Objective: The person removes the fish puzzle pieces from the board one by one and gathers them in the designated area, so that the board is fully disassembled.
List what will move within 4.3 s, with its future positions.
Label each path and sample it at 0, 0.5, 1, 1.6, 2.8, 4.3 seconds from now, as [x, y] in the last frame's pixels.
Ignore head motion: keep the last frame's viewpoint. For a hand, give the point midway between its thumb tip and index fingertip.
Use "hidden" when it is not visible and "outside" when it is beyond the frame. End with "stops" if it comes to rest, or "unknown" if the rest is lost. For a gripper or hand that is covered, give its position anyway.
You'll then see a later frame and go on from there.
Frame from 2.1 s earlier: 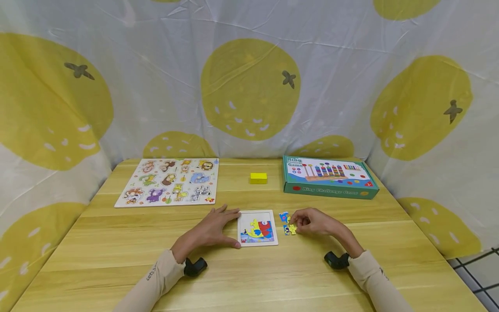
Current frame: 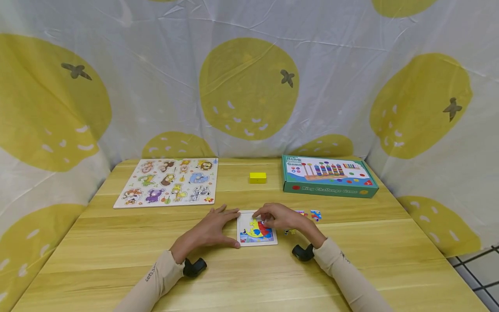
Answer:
yellow puzzle piece with blue fin: [255, 228] [255, 228] [255, 227] [255, 226] [256, 226] [303, 221]
right hand: [252, 223] [253, 223] [253, 223] [253, 222] [251, 221] [301, 217]

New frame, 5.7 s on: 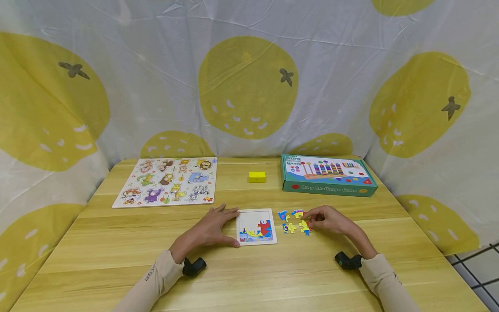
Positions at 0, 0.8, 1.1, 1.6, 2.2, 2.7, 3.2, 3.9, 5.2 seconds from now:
right hand: [301, 224] [302, 223] [298, 221] [278, 219] [262, 224] stops

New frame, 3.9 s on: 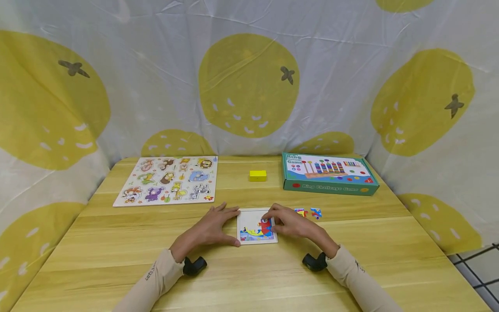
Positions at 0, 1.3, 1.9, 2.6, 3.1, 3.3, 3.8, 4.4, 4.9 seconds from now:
red fish-head puzzle piece: [265, 225] [265, 224] [264, 222] [284, 216] [305, 215] [311, 215] [320, 220] [321, 225] [320, 225]
right hand: [261, 225] [261, 225] [261, 222] [281, 219] [302, 216] [309, 216] [319, 222] [319, 226] [320, 227]

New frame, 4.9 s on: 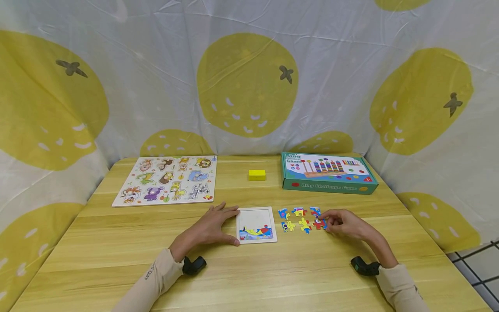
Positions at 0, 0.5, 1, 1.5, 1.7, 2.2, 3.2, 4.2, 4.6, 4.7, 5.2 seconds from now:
right hand: [319, 226] [319, 226] [313, 223] [274, 214] [253, 222] [244, 230] [245, 231] [242, 230] stops

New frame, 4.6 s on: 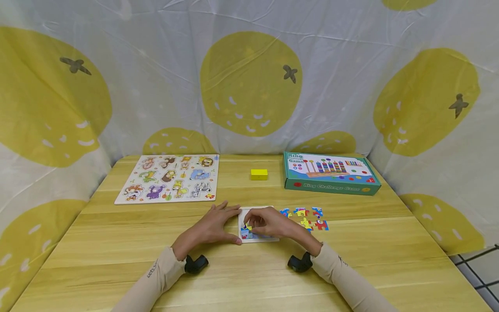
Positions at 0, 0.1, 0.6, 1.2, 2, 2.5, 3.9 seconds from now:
blue corner puzzle piece with fish tail: [246, 233] [247, 233] [246, 232] [246, 232] [247, 229] [263, 227] [294, 241]
right hand: [242, 229] [242, 229] [242, 228] [242, 229] [244, 225] [258, 225] [290, 238]

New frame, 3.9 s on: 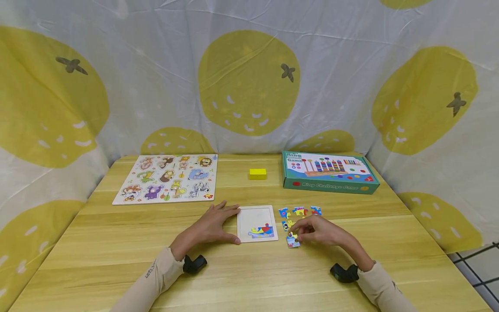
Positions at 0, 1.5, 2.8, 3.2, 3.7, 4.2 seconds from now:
right hand: [289, 238] [288, 238] [260, 226] [258, 229] stops

